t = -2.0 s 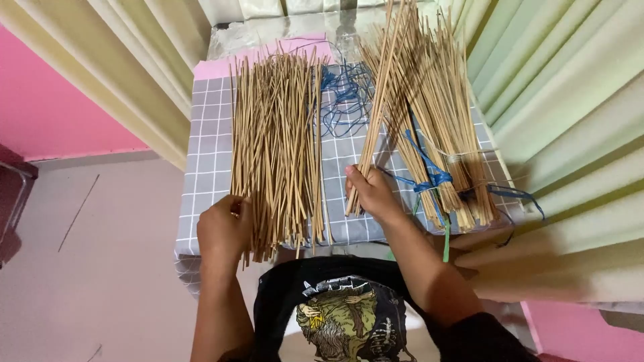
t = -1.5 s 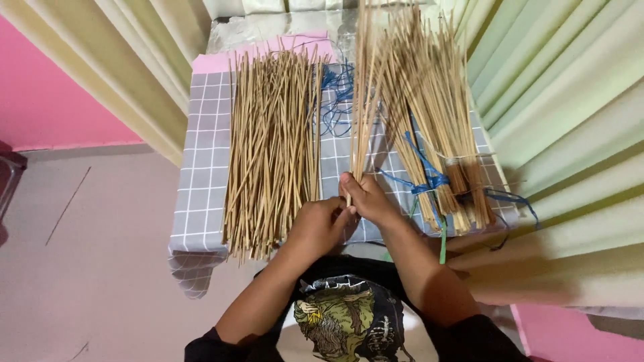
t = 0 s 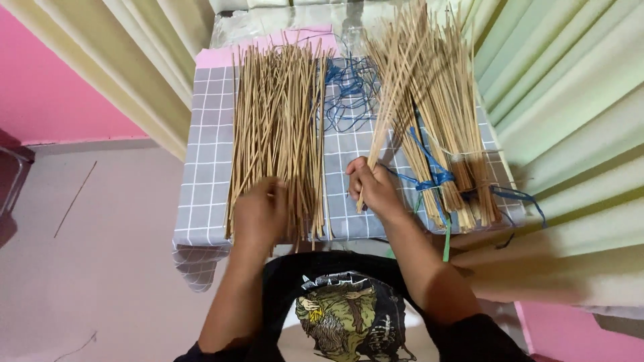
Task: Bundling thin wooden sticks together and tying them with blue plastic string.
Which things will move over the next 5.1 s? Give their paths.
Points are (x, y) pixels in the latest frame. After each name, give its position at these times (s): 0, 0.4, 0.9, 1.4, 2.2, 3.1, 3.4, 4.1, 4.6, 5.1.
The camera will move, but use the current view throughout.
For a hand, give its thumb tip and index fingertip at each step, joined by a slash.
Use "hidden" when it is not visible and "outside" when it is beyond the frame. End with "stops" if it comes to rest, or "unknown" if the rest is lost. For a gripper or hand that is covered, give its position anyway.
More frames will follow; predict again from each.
small bunch of thin wooden sticks: (387, 111) (389, 111) (357, 112) (356, 113) (386, 111) (387, 111) (392, 115) (352, 106) (387, 115) (373, 113)
left hand: (282, 189)/(282, 186) (261, 193)/(253, 194) (350, 208)/(352, 210) (346, 208)/(352, 202) (276, 197)/(268, 197) (262, 192)/(262, 197) (300, 202)/(296, 201) (349, 208)/(351, 205) (286, 188)/(289, 189) (341, 212)/(342, 204)
right hand: (361, 159)/(346, 172) (360, 160)/(348, 176) (347, 171)/(341, 190) (344, 173)/(330, 186) (360, 159)/(347, 178) (361, 158)/(341, 173) (359, 160)/(336, 178) (347, 172)/(318, 181) (363, 161)/(337, 173) (341, 170)/(328, 187)

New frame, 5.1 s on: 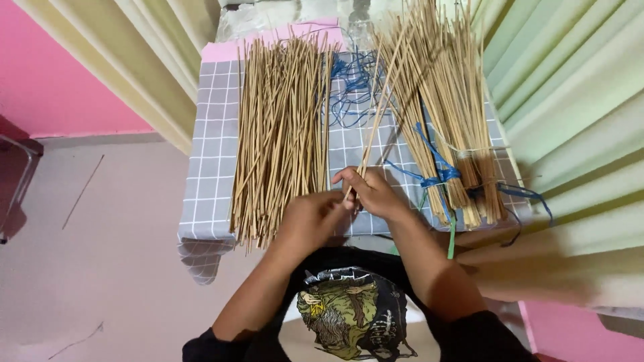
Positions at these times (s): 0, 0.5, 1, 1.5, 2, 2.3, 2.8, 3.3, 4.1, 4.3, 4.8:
small bunch of thin wooden sticks: (380, 111) (390, 111) (379, 111) (372, 113) (373, 109) (336, 116) stops
thick bundle of thin wooden sticks: (427, 109) (427, 109) (427, 109) (427, 109) (427, 109) (427, 109) (427, 109) (427, 109) (430, 102) (428, 84) (435, 88)
blue plastic string tie: (449, 174) (449, 174) (449, 174) (449, 174) (449, 174) (449, 174) (449, 174) (449, 174) (444, 155) (437, 165) (426, 164)
left hand: (347, 210)/(348, 201) (294, 191)/(296, 189) (356, 211)/(352, 208) (350, 208)/(351, 208) (276, 201)/(273, 210) (259, 202)/(261, 215) (219, 158)/(205, 156) (230, 155)/(231, 144) (220, 154)/(224, 147) (220, 155)/(226, 148) (240, 182)/(242, 182)
right hand: (347, 168)/(334, 185) (363, 160)/(340, 167) (356, 166)/(333, 179) (356, 167)/(325, 179) (374, 154)/(357, 148) (334, 174)/(332, 163) (317, 178)/(324, 154) (325, 183)/(331, 155) (430, 180)/(443, 160) (444, 173)/(451, 153) (420, 176)/(438, 132)

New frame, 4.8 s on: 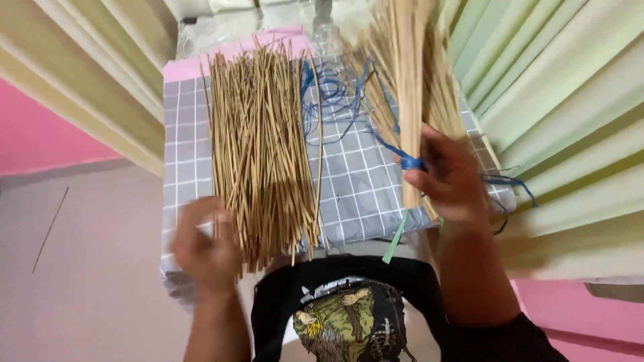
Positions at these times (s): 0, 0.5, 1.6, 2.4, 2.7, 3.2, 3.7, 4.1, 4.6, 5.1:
thick bundle of thin wooden sticks: (410, 85) (317, 103) (310, 114) (302, 115) (197, 139) (160, 210) (128, 218) (119, 207) (78, 254) (106, 244)
blue plastic string tie: (411, 163) (352, 196) (341, 209) (348, 209) (327, 224) (296, 188) (267, 199) (297, 235) (547, 119) hidden
left hand: (223, 210)/(226, 209) (339, 198)/(339, 195) (328, 214)/(324, 209) (298, 179)/(302, 173) (273, 194)/(285, 148) (185, 183)/(213, 204) (159, 193)/(190, 210) (170, 208)/(203, 232) (96, 233)/(128, 253) (171, 212)/(203, 239)
right hand: (408, 179)/(420, 132) (345, 210)/(359, 167) (337, 221)/(344, 188) (355, 214)/(350, 181) (335, 231)/(322, 205) (412, 189)/(405, 180) (581, 77)/(553, 77) (306, 214)/(323, 256) (439, 183)/(431, 175) (363, 98)/(359, 83)

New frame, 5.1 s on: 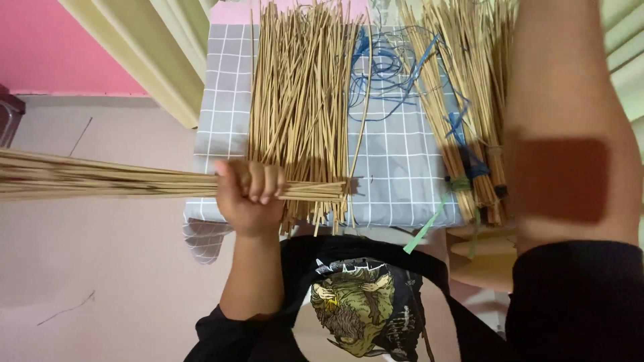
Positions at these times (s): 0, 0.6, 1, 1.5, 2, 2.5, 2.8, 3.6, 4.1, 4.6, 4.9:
thick bundle of thin wooden sticks: (141, 182) (161, 155) (383, 54) (415, 66) (415, 70) (454, 80) (455, 81) (433, 84) (435, 78) (445, 81) (453, 86)
left hand: (214, 163)/(239, 197) (265, 157)/(277, 193) (407, 139)/(374, 107) (381, 159)/(393, 151) (378, 155)/(383, 159) (321, 161)/(316, 164) (328, 161)/(316, 171) (331, 150)/(327, 153) (408, 196)/(390, 184) (341, 182)/(344, 173) (329, 186)/(327, 172)
right hand: (425, 83)/(424, 65) (403, 49)/(405, 31) (391, 175)/(379, 181) (388, 164)/(385, 158) (386, 164)/(389, 159) (403, 157)/(410, 152) (401, 158)/(409, 152) (398, 158)/(392, 161) (397, 160)/(395, 161) stops

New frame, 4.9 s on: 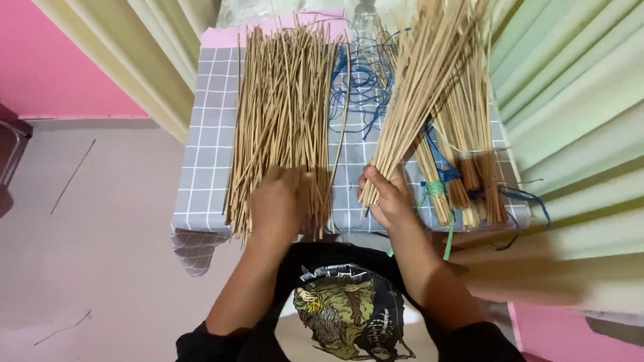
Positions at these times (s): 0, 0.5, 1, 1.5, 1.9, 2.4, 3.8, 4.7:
thick bundle of thin wooden sticks: (415, 96) (404, 94) (406, 93) (402, 93) (412, 91) (396, 89) (397, 94) (410, 93)
left hand: (302, 193)/(301, 180) (350, 199)/(352, 209) (300, 189)/(286, 196) (357, 206)/(360, 203) (287, 182)/(281, 189) (346, 198)/(352, 193) (334, 199)/(342, 196) (299, 181)/(290, 179)
right hand: (369, 165)/(371, 166) (363, 169)/(367, 170) (367, 168)/(371, 169) (362, 172)/(368, 173) (368, 165)/(371, 165) (363, 172)/(365, 170) stops

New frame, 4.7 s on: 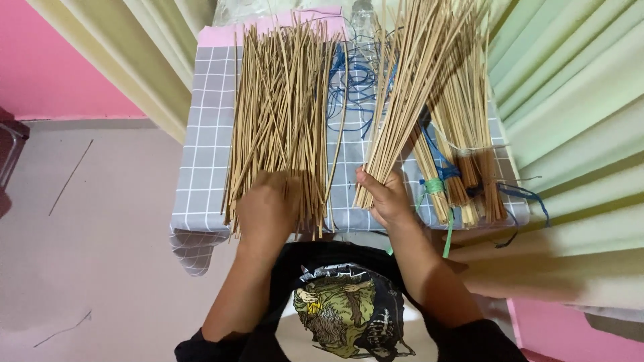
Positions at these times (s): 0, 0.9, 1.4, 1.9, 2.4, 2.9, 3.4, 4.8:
thick bundle of thin wooden sticks: (408, 93) (398, 93) (383, 95) (367, 95) (386, 95) (388, 96) (384, 98) (398, 99)
left hand: (298, 181)/(289, 180) (289, 181)/(280, 189) (349, 201)/(355, 201) (343, 201)/(347, 202) (344, 200)/(344, 201) (346, 199)/(349, 204) (341, 208)/(349, 207) (282, 176)/(282, 176)
right hand: (359, 173)/(360, 172) (353, 177)/(353, 176) (349, 181)/(348, 182) (345, 183)/(345, 185) (347, 177)/(349, 189) (356, 181)/(359, 190) (344, 188)/(346, 195) (352, 183)/(350, 180)

